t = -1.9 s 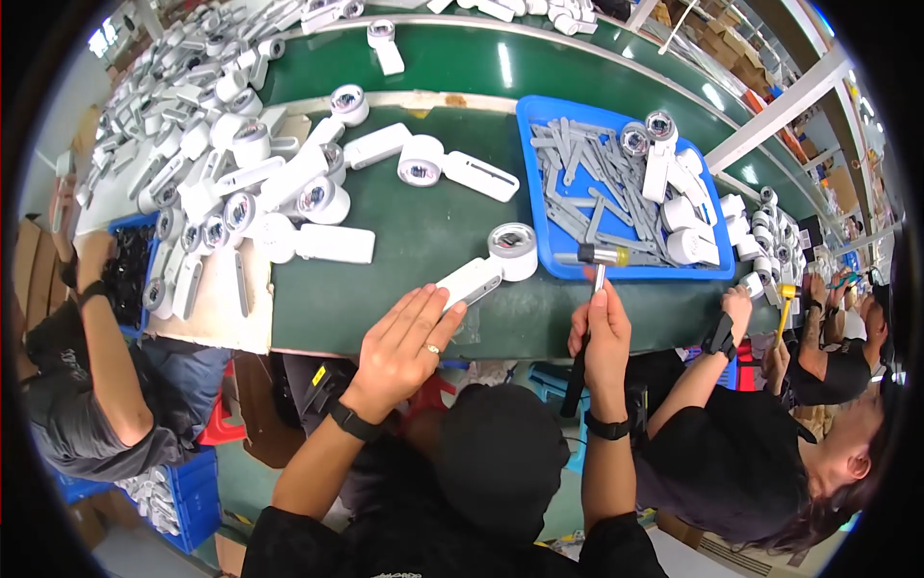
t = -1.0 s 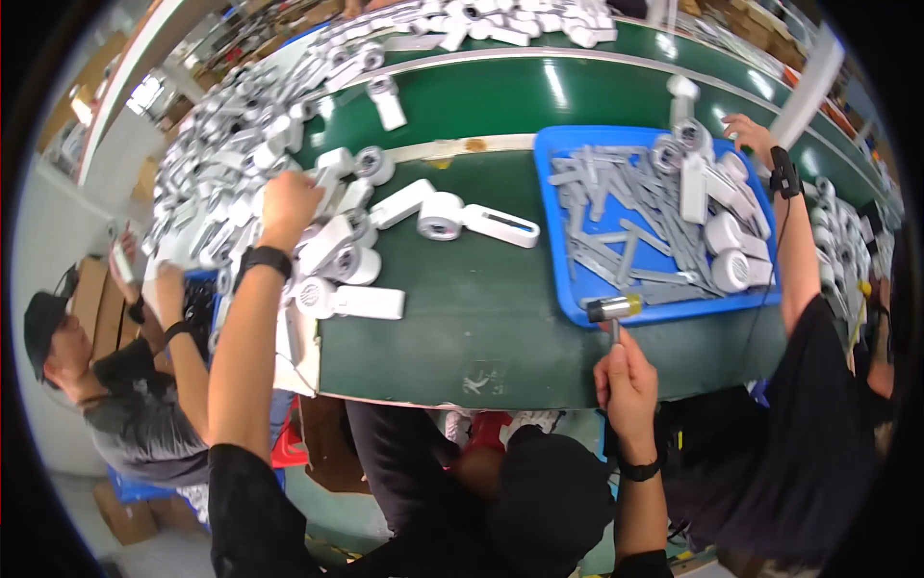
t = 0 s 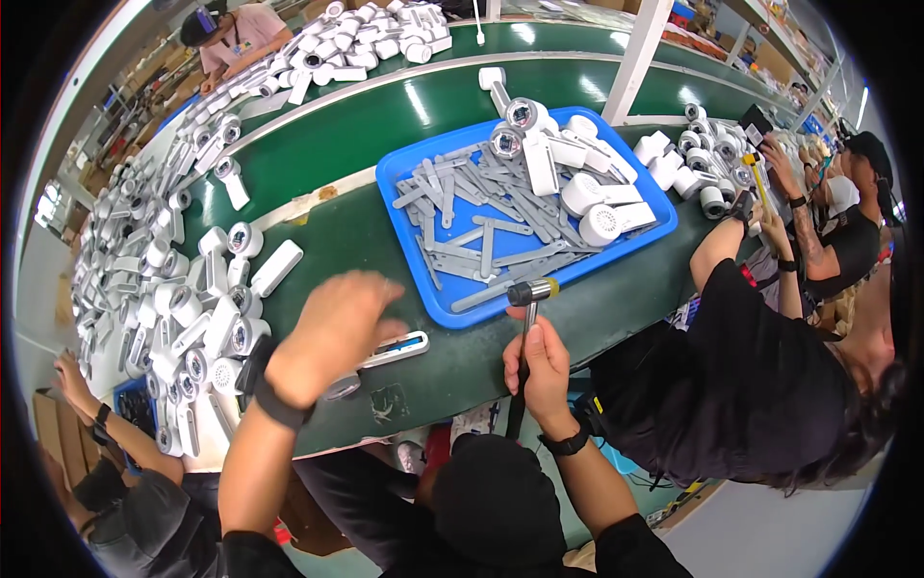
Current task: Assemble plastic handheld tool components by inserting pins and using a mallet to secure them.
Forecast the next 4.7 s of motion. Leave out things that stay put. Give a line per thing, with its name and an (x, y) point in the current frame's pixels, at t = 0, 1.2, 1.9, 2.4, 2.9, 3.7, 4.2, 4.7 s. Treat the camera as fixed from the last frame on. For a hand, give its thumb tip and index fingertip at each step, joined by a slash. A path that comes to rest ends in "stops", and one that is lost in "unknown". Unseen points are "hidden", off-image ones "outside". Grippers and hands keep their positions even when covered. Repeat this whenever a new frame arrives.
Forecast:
small mallet with yellow tip and black handle: (527, 340) (514, 336) (462, 348) (508, 340) (484, 348) (460, 338) (454, 350) (458, 354)
gray plastic strip: hidden (441, 327) (400, 359) (446, 335) (420, 348) (400, 356) (406, 372) (406, 375)
left hand: (397, 325)/(392, 299) (411, 325)/(413, 306) (387, 374)/(369, 356) (363, 390)/(337, 354) (344, 302)/(317, 323) (385, 375)/(372, 355) (387, 390)/(373, 372) (387, 388)/(373, 380)
right hand: (533, 326)/(506, 312) (477, 328)/(470, 323) (428, 350)/(425, 341) (478, 333)/(467, 328) (452, 342)/(446, 337) (430, 347)/(427, 342) (427, 363)/(424, 355) (431, 359)/(423, 364)

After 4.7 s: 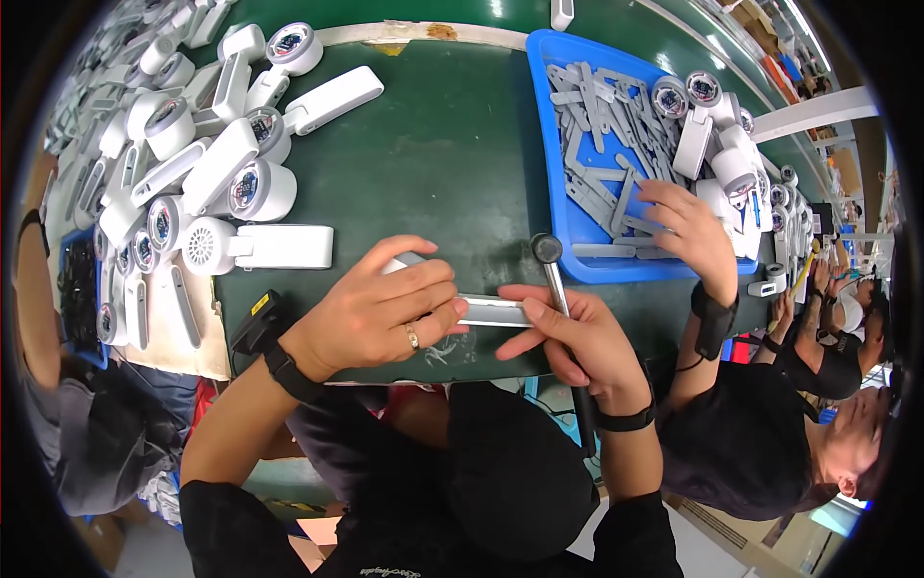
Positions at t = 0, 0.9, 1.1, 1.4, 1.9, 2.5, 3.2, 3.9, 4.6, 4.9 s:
small mallet with yellow tip and black handle: (562, 308) (599, 343) (600, 364) (592, 364) (615, 355) (558, 311) (606, 341) (537, 307) (543, 289) (528, 287)
white handheld fan: (455, 301) (470, 306) (466, 306) (467, 306) (487, 276) (455, 273) (452, 272) stops
gray plastic strip: (491, 312) (507, 307) (506, 306) (510, 305) (477, 287) (435, 264) stops
left hand: (462, 322)/(452, 309) (480, 321)/(496, 308) (479, 319)/(493, 306) (479, 319)/(495, 307) (464, 309)/(483, 306) (412, 297)/(420, 269) (406, 303)/(419, 277) (407, 296)/(422, 272) stops
right hand: (529, 302)/(504, 298) (591, 341)/(583, 305) (591, 361)/(600, 321) (588, 357)/(606, 320) (606, 355)/(611, 318) (557, 318)/(555, 286) (619, 362)/(614, 331) (545, 342)/(536, 282) (558, 343)/(527, 274) (560, 340)/(511, 277)

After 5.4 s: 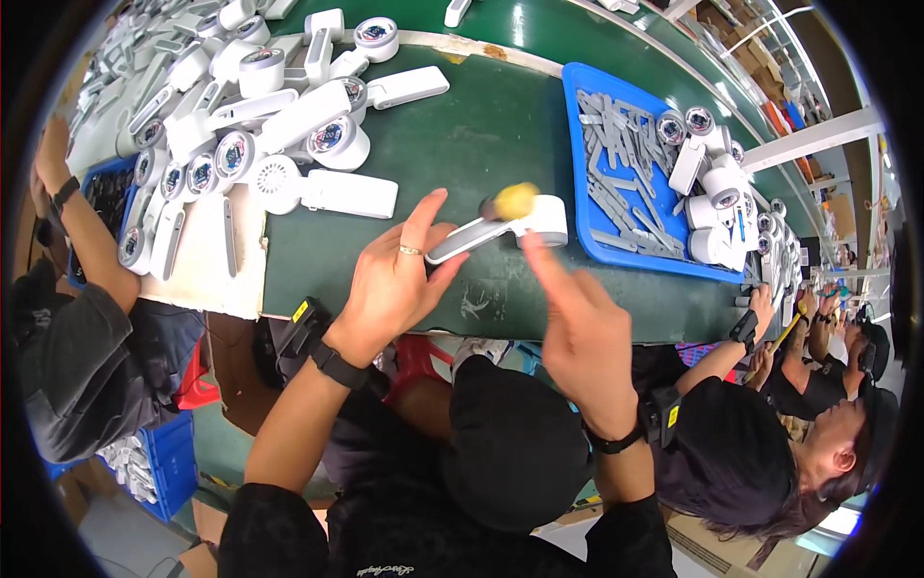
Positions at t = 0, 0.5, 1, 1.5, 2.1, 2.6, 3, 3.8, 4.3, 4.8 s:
small mallet with yellow tip and black handle: (540, 257) (597, 283) (626, 305) (581, 276) (669, 295) (658, 288) (669, 294) (611, 288) (605, 281) (598, 278)
white handheld fan: (498, 230) (510, 250) (544, 202) (514, 261) stops
left hand: (456, 256)/(439, 187) (448, 260)/(461, 222) (514, 260)/(491, 219) (497, 327)/(501, 311) (601, 143)/(610, 122) (612, 138)/(616, 138) (658, 143)/(662, 145) (514, 274)/(515, 244) (520, 275)/(519, 239) (516, 282)/(521, 254)
right hand: (555, 298)/(521, 239) (579, 299)/(603, 241) (590, 303)/(586, 274) (552, 290)/(557, 262) (652, 280)/(633, 288) (643, 280)/(626, 291) (660, 281)/(636, 282) (583, 286)/(575, 274) (571, 282)/(565, 272) (571, 282)/(562, 272)

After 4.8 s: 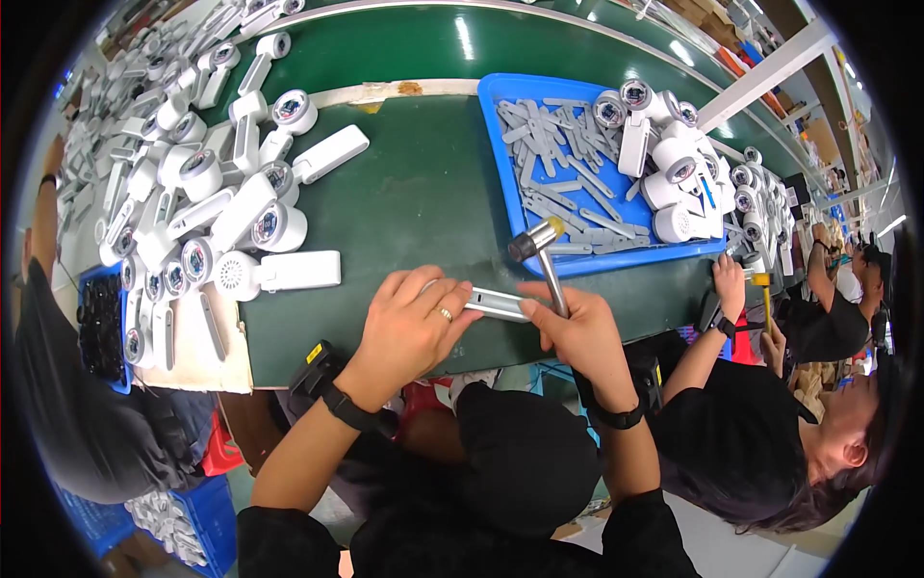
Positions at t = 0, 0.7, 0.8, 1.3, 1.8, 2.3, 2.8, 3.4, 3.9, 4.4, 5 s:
small mallet with yellow tip and black handle: (556, 292) (551, 292) (547, 292) (587, 343) (578, 341) (577, 335) (536, 337) (557, 310) (546, 313) (554, 305) (557, 308)
white handheld fan: (465, 299) (476, 299) (475, 302) (479, 302) (480, 304) (476, 303) (474, 305) (471, 302) (472, 311) (451, 295) (303, 105)
gray plastic strip: (497, 303) (504, 304) (503, 306) (512, 308) (512, 308) (499, 304) (499, 306) (495, 302) (492, 310) (476, 297) hidden
left hand: (470, 316)/(466, 290) (482, 321)/(503, 304) (483, 320)/(500, 304) (484, 317)/(497, 305) (483, 316)/(501, 304) (485, 313)/(489, 283) (471, 318)/(467, 288) (470, 317)/(466, 293) (449, 318)/(450, 275) (420, 295)/(423, 269) (297, 114)/(279, 103)
right hand: (527, 304)/(519, 293) (524, 298)/(509, 301) (524, 299)/(510, 301) (587, 359)/(591, 324) (577, 360)/(582, 326) (583, 351)/(587, 316) (544, 353)/(543, 317) (525, 326)/(541, 291) (512, 331)/(523, 308) (532, 324)/(536, 295) (549, 319)/(540, 305)

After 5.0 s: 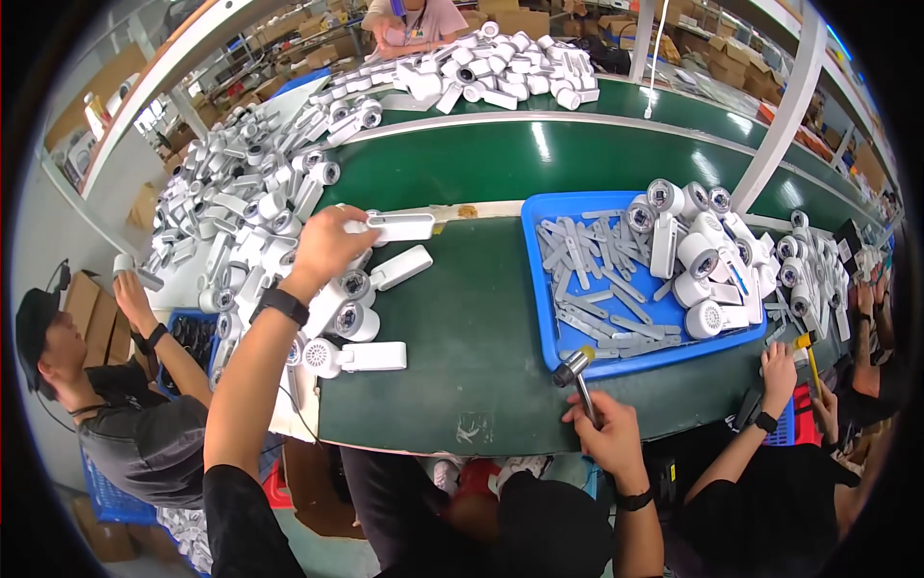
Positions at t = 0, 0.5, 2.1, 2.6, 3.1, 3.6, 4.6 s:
small mallet with yellow tip and black handle: (588, 405) (589, 402) (599, 373) (581, 391) (552, 357) (505, 311) (471, 321)
white handheld fan: (380, 227) (380, 242) (366, 253) stops
white handheld fan: hidden (473, 241) (514, 392) (503, 377) (474, 381) (475, 372) (432, 376)
left hand: (376, 230)/(363, 218) (373, 244)/(365, 237) (429, 347)/(481, 395) (476, 397)/(465, 338) (451, 393)/(415, 350) (451, 383)/(412, 343) (429, 386)/(402, 350)
right hand: (579, 414)/(572, 402) (580, 416)/(572, 400) (582, 374)/(565, 388) (551, 407)/(548, 385) (541, 378)/(542, 354) (494, 315)/(503, 321) (470, 335)/(474, 329)

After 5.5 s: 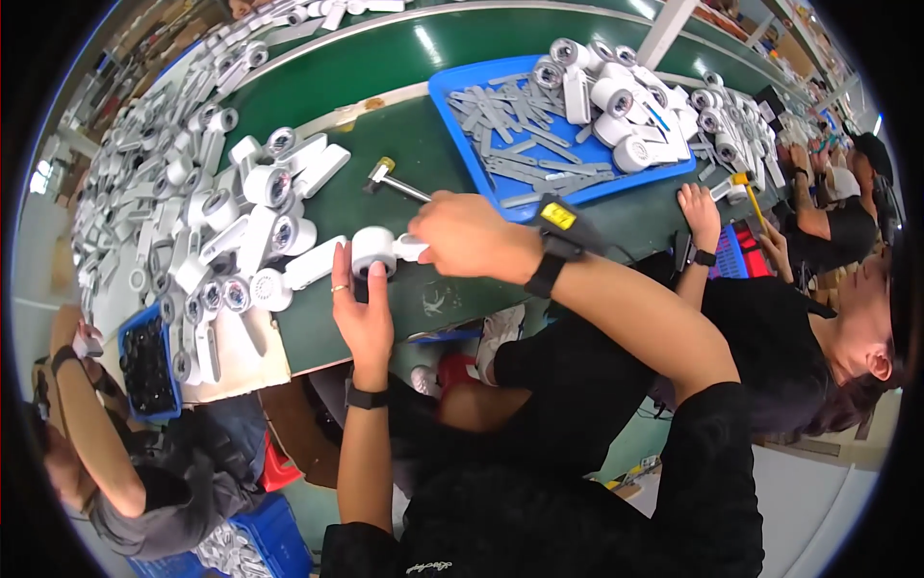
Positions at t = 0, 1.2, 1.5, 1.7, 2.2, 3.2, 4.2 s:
white handheld fan: (400, 250) (380, 272) (395, 268) (399, 265) (404, 260) (402, 260) (443, 256)
gray plastic strip: hidden (495, 119) (491, 101) (435, 41) outside hidden hidden
left hand: (375, 265)/(338, 244) (374, 260)/(395, 247) (391, 257)/(409, 247) (398, 256)/(414, 245) (406, 256)/(420, 244) (397, 257)/(408, 253) (422, 247)/(449, 250)
right hand: (429, 257)/(431, 241) (506, 133)/(517, 153) (498, 105)/(503, 123) (421, 9)/(443, 30) outside (504, 257)/(493, 256) (508, 276)/(498, 263)

